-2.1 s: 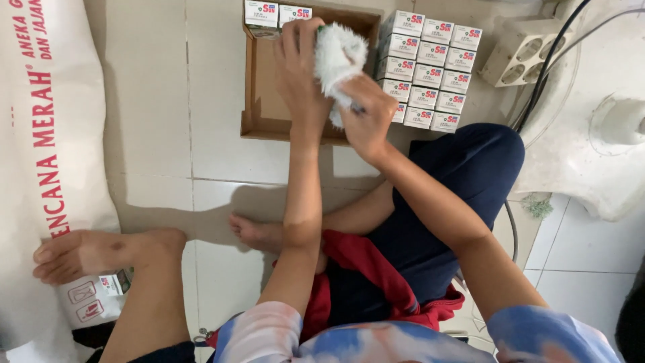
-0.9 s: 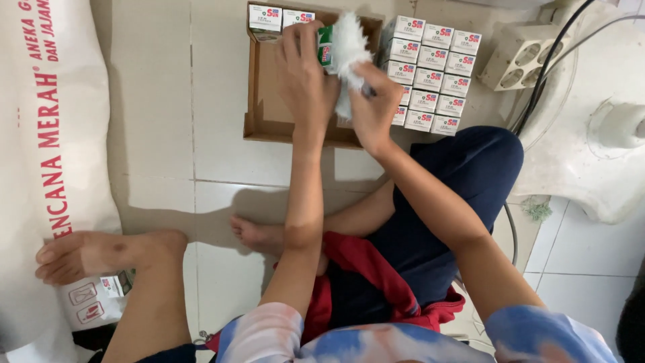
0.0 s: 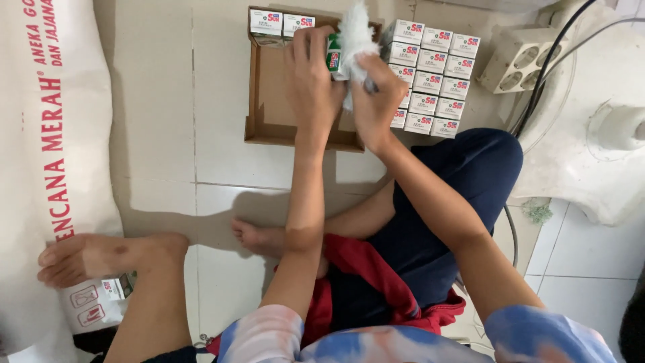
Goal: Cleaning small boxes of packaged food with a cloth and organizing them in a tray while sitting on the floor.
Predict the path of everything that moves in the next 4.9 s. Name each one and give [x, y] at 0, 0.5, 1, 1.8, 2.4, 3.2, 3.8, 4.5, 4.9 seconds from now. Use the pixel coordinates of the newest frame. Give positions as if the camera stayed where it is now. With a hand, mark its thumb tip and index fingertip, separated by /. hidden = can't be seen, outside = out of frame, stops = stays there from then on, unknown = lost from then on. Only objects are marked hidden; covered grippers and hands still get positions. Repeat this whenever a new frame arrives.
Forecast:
fluffy white cloth: [356, 44] [338, 68] [339, 67] [349, 55] [350, 61] [351, 67] [366, 45] [365, 44] [372, 44]
small green and white carton: [337, 56] [320, 50] [321, 50] [327, 53] [330, 51] [333, 52] [347, 61] stops
left hand: [337, 52]/[327, 34] [326, 56]/[319, 35] [330, 57]/[322, 36] [335, 62]/[330, 38] [347, 60]/[334, 40] [346, 61]/[335, 40] [348, 64]/[343, 40] [337, 69]/[338, 41] [340, 72]/[343, 40]
right hand: [354, 74]/[353, 59] [340, 97]/[334, 88] [343, 89]/[334, 88] [356, 82]/[348, 72] [354, 88]/[347, 82] [353, 89]/[352, 83] [363, 70]/[365, 59] [366, 69]/[366, 52] [369, 71]/[372, 59]

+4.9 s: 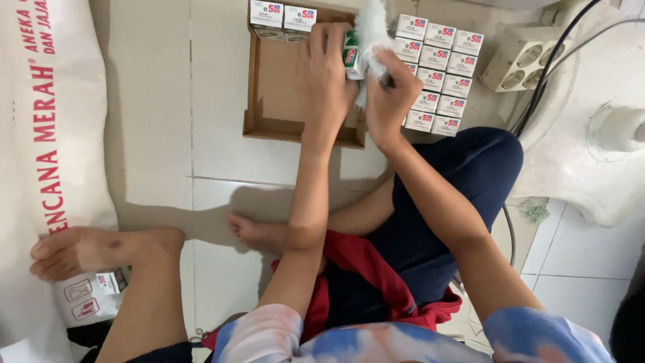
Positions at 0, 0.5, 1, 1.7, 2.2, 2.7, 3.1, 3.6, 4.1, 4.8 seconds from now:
fluffy white cloth: [374, 38] [351, 57] [372, 37] [358, 40] [349, 58] [355, 41] [359, 36] [346, 60] [359, 64] [353, 38]
small green and white carton: [353, 55] [333, 41] [354, 50] [340, 53] [331, 41] [337, 54] [341, 53] [330, 42] [311, 42] [320, 61]
left hand: [341, 66]/[345, 33] [340, 49]/[333, 28] [342, 53]/[345, 27] [335, 54]/[332, 31] [333, 51]/[329, 28] [326, 61]/[330, 31] [332, 60]/[332, 31] [331, 52]/[330, 31] [325, 40]/[309, 19] [317, 47]/[334, 29]
right hand: [370, 66]/[373, 53] [352, 83]/[354, 75] [373, 70]/[375, 54] [357, 69]/[358, 55] [350, 85]/[354, 75] [356, 75]/[355, 61] [356, 68]/[355, 53] [347, 83]/[347, 74] [370, 82]/[371, 75] [356, 72]/[352, 77]

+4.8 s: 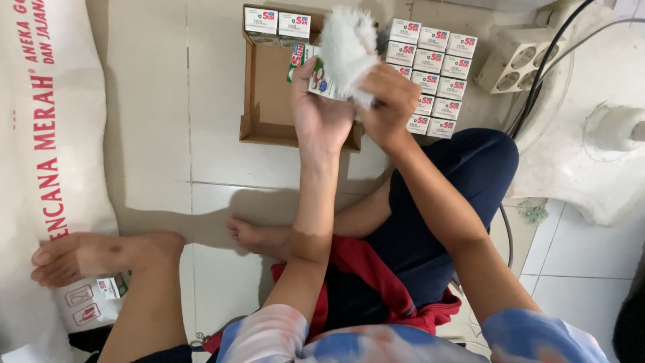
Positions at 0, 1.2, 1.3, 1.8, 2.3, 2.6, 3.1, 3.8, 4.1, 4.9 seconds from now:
fluffy white cloth: [349, 50] [328, 82] [346, 50] [345, 86] [338, 81] [364, 55] [357, 102] [328, 82] [322, 97] [335, 78]
small green and white carton: [317, 72] [296, 73] [312, 72] [307, 75] [304, 75] [303, 82] [303, 92] [294, 68] [290, 67] [296, 71]
left hand: [314, 59]/[331, 41] [291, 66]/[306, 35] [303, 66]/[314, 52] [308, 67]/[325, 39] [302, 67]/[321, 36] [303, 75]/[305, 49] [310, 95]/[319, 79] [281, 57]/[309, 31] [278, 56]/[307, 30] [281, 59]/[319, 37]
right hand: [352, 83]/[348, 87] [337, 105]/[330, 110] [355, 81]/[344, 86] [351, 89]/[350, 79] [341, 92]/[345, 96] [372, 74]/[373, 68] [356, 95]/[361, 104] [337, 99]/[331, 109] [331, 111]/[333, 123] [341, 98]/[343, 100]

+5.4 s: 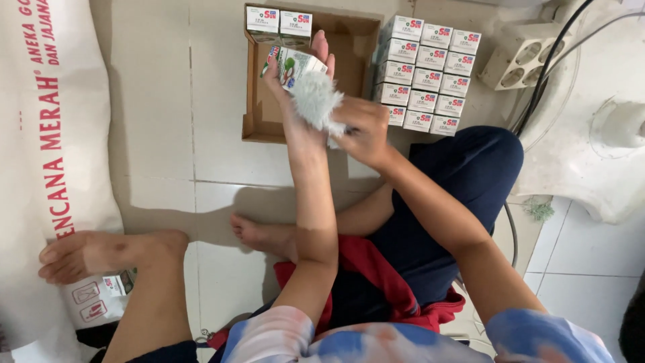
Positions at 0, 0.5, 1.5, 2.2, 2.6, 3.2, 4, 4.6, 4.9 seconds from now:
fluffy white cloth: [316, 102] [331, 78] [328, 81] [333, 80] [327, 99] [350, 66] [357, 77] [357, 61] [348, 56]
small green and white carton: [294, 69] [297, 69] [300, 73] [294, 62] [298, 61] [303, 64] [310, 55] [304, 52] [297, 54]
left hand: [273, 59]/[312, 39] [278, 60]/[315, 49] [271, 79]/[312, 52] [257, 77]/[307, 38] [259, 74]/[331, 32] [270, 62]/[318, 35] [294, 53]/[322, 27] [317, 46]/[305, 23] [301, 43]/[295, 22]
right hand: [330, 110]/[329, 120] [337, 100]/[337, 106] [334, 101]/[336, 99] [341, 97]/[343, 111] [339, 110]/[345, 117] [359, 85]/[361, 86] [357, 83]/[359, 82] [352, 68]/[354, 69] [343, 59]/[344, 60]

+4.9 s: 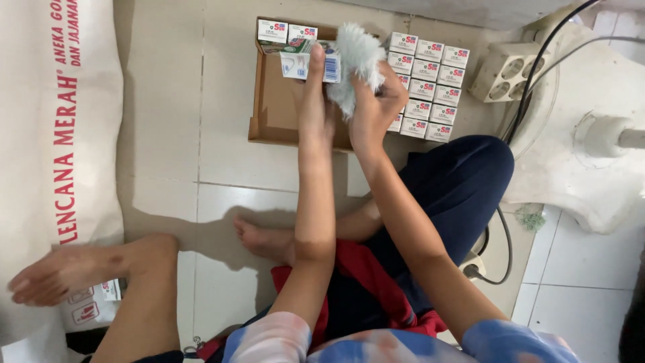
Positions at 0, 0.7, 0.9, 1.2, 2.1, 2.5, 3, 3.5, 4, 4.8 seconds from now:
fluffy white cloth: [357, 64] [341, 99] [355, 88] [355, 89] [343, 104] [356, 91] [340, 103] [359, 92] [364, 91] [358, 115]
small green and white carton: [310, 61] [310, 72] [312, 79] [308, 78] [315, 76] [313, 80] [311, 74] [316, 78] [320, 78] [332, 80]
left hand: [316, 49]/[308, 35] [302, 62]/[335, 54] [309, 69]/[333, 59] [301, 73]/[333, 61] [308, 69]/[346, 67] [307, 73]/[330, 66] [304, 72]/[341, 63] [308, 68]/[349, 65] [318, 71]/[348, 65] [334, 74]/[359, 67]
right hand: [352, 67]/[354, 68] [345, 108]/[351, 120] [357, 101]/[363, 113] [358, 102]/[364, 118] [347, 114]/[356, 120] [361, 107]/[365, 116] [348, 113]/[355, 125] [363, 104]/[371, 97] [358, 100]/[372, 104] [365, 117]/[362, 119]

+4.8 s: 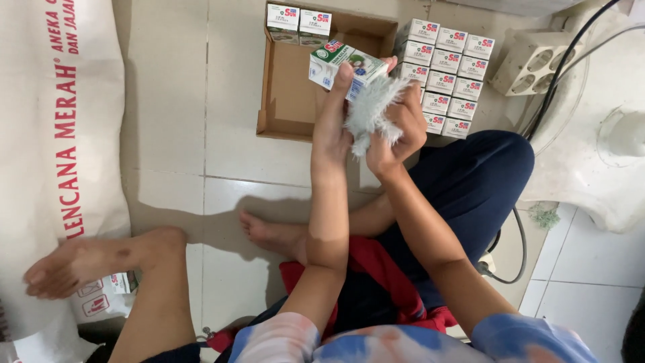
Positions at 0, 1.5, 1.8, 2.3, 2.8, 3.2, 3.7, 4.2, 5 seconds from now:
fluffy white cloth: [374, 111] [371, 89] [349, 113] [361, 86] [338, 122] [338, 125] [336, 118] [369, 77] [359, 87]
small green and white carton: [346, 71] [348, 90] [346, 83] [339, 105] [342, 98] [341, 94] [329, 92] [338, 99] [332, 100]
left hand: [349, 65]/[376, 56] [330, 60]/[364, 46] [327, 59]/[363, 50] [325, 70]/[355, 85] [329, 72]/[355, 82] [325, 71]/[354, 70] [308, 65]/[347, 64] [321, 68]/[351, 63] [315, 69]/[348, 75]
right hand: [382, 113]/[379, 115] [369, 104]/[364, 102] [354, 114]/[349, 121] [357, 96]/[354, 104] [344, 124]/[339, 129] [344, 136]/[339, 133] [341, 126]/[338, 127] [367, 92]/[366, 90] [358, 101]/[363, 99]

